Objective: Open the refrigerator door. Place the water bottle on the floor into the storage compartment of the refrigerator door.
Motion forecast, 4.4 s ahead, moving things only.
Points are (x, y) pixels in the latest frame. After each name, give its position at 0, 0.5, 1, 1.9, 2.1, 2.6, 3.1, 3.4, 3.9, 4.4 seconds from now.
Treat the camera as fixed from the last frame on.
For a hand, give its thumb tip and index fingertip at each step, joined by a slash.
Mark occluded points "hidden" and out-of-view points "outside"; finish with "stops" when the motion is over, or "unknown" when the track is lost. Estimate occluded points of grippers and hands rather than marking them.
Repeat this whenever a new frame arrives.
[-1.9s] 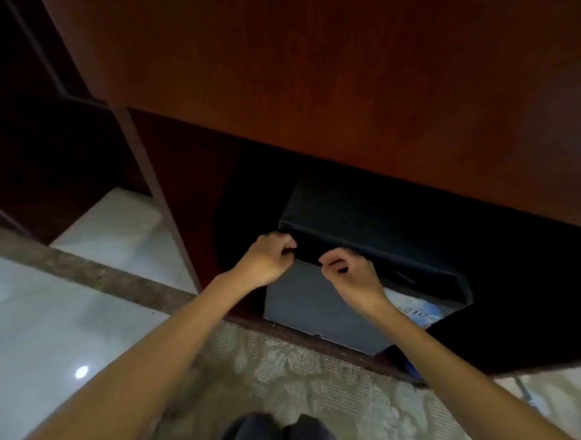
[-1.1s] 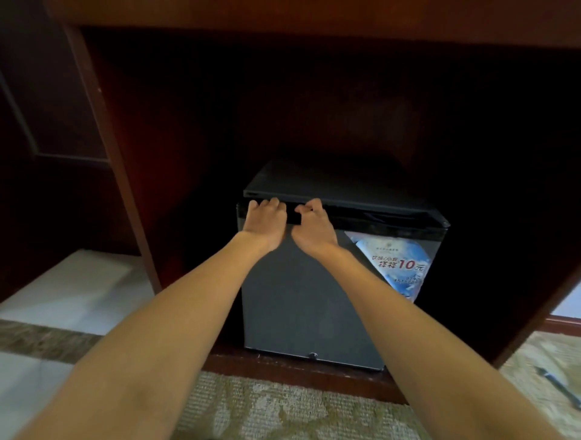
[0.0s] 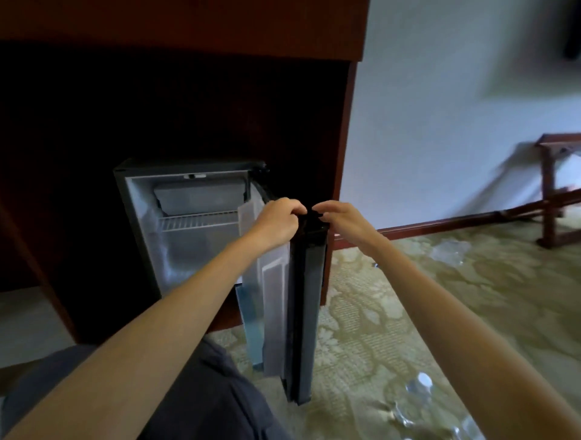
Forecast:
mini refrigerator door: (283, 295) (323, 223) stops
clear water bottle with white cap: hidden outside outside (333, 338) (323, 303) (299, 265) (296, 257) (293, 261) stops
left hand: (286, 216)/(305, 207) (348, 280)/(358, 272) (354, 379)/(359, 383) (326, 368)/(334, 348) (331, 333)/(334, 311) (312, 280)/(305, 266) (287, 265)/(283, 261) (276, 264)/(281, 260) (276, 264)/(281, 260) (309, 285)/(311, 281)
right hand: (326, 215)/(311, 209) (393, 299)/(392, 299) outside/(404, 425) (336, 330)/(335, 320) (325, 297)/(321, 287) (314, 302)/(312, 287) (290, 277)/(298, 265) (286, 281)/(297, 269) (287, 286)/(298, 275) (330, 297)/(340, 291)

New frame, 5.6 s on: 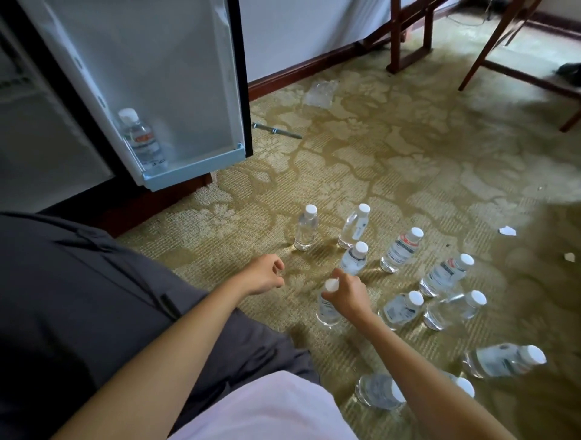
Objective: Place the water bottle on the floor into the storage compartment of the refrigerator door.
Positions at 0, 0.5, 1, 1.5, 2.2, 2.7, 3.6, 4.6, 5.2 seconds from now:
clear water bottle with white cap: (329, 304) (230, 187) (142, 120) (140, 116) (166, 136) stops
clear water bottle with white cap: (307, 229) (307, 229) (307, 229) (307, 229) (307, 229) (307, 229) (300, 234) (166, 167) (161, 155)
left hand: (283, 280)/(284, 267) (231, 215)/(233, 186) (173, 146)/(161, 124) (167, 133)/(152, 118) (134, 141)/(123, 104) (140, 142)/(118, 106) (200, 231)/(204, 213) (175, 165)/(168, 151) (157, 150)/(153, 133)
right hand: (323, 290)/(332, 281) (232, 175)/(240, 164) (151, 111)/(149, 98) (153, 152)/(159, 132) (168, 160)/(179, 143) (191, 154)/(197, 138) (297, 224)/(297, 214) (138, 138)/(134, 129) (166, 184)/(155, 167)

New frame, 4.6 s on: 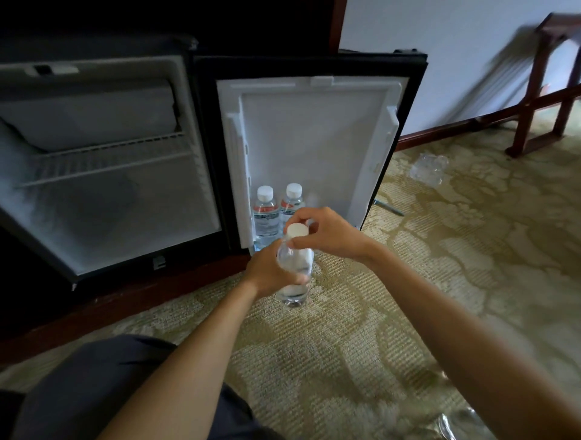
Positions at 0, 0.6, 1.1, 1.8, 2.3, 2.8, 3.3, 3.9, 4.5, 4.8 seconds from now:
clear water bottle with white cap: (295, 265) (291, 248) (290, 251) (324, 205) (317, 211) (321, 207) stops
clear water bottle with white cap: outside outside outside outside outside outside outside outside outside (398, 360)
left hand: (313, 277)/(302, 249) (299, 254)/(294, 228) (302, 250)/(295, 221) (263, 224)/(272, 186) (271, 228)/(281, 193) (317, 254)/(322, 218) outside outside outside (426, 387)/(416, 346)
right hand: (286, 242)/(285, 232) (293, 288)/(283, 261) (286, 285)/(282, 255) (304, 224)/(320, 208) (299, 234)/(316, 215) (358, 265)/(369, 238) outside outside outside (434, 347)/(433, 331)

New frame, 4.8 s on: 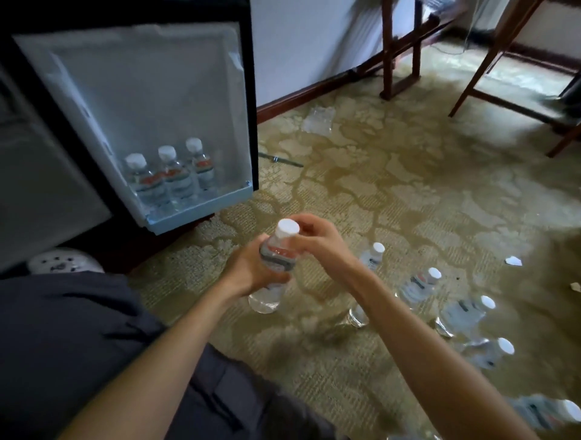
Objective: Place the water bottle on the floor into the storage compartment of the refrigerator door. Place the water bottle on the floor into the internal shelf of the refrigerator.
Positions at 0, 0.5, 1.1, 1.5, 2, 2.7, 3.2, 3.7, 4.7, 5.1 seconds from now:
clear water bottle with white cap: (275, 266) (209, 171) (229, 154) (227, 164) stops
clear water bottle with white cap: outside outside outside outside outside outside outside (371, 371) outside outside
left hand: (293, 275)/(283, 249) (230, 171)/(204, 165) (188, 160)/(191, 125) (182, 171)/(185, 132) (192, 172)/(186, 134) (396, 379)/(391, 353) (399, 404)/(394, 378) (357, 385)/(357, 345) (5, 122)/outside outside
right hand: (286, 241)/(281, 229) (202, 211)/(215, 185) (217, 175)/(233, 157) (217, 189)/(223, 175) (226, 189)/(237, 176) (405, 384)/(416, 363) outside (366, 357)/(378, 350) (16, 189)/(33, 147) outside

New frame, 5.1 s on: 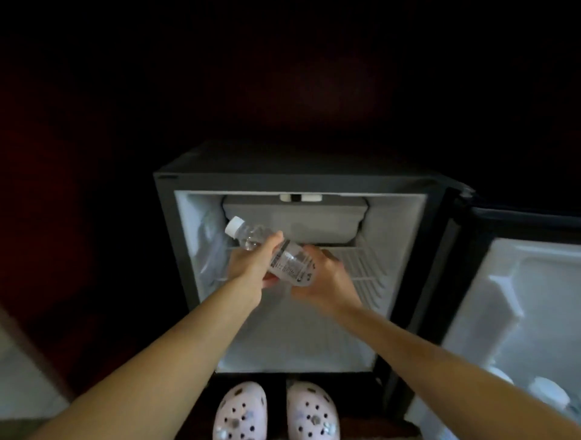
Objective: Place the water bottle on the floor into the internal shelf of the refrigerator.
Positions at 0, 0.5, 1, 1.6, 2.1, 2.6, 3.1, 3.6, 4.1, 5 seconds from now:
clear water bottle with white cap: (274, 253) (248, 223) (234, 219) stops
left hand: (285, 232)/(272, 244) (260, 216)/(246, 207) (237, 230)/(216, 203) (248, 271)/(248, 251) outside unknown
right hand: (288, 287)/(298, 247) (242, 247)/(252, 222) (232, 241)/(241, 226) (300, 282)/(295, 265) unknown

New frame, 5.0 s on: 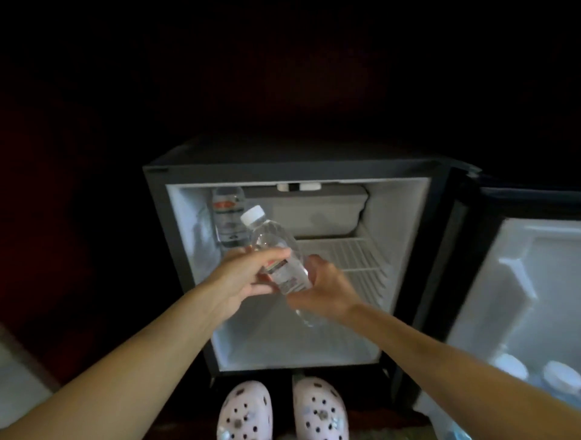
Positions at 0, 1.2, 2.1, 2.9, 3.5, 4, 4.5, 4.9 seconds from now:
clear water bottle with white cap: (281, 261) (263, 219) (273, 227) stops
clear water bottle with white cap: hidden hidden hidden hidden hidden hidden outside (399, 366)
left hand: (290, 258)/(286, 251) (231, 240)/(238, 233) (421, 342)/(467, 360) unknown
right hand: (284, 295)/(296, 272) (251, 240)/(266, 221) (557, 394)/(537, 367) unknown

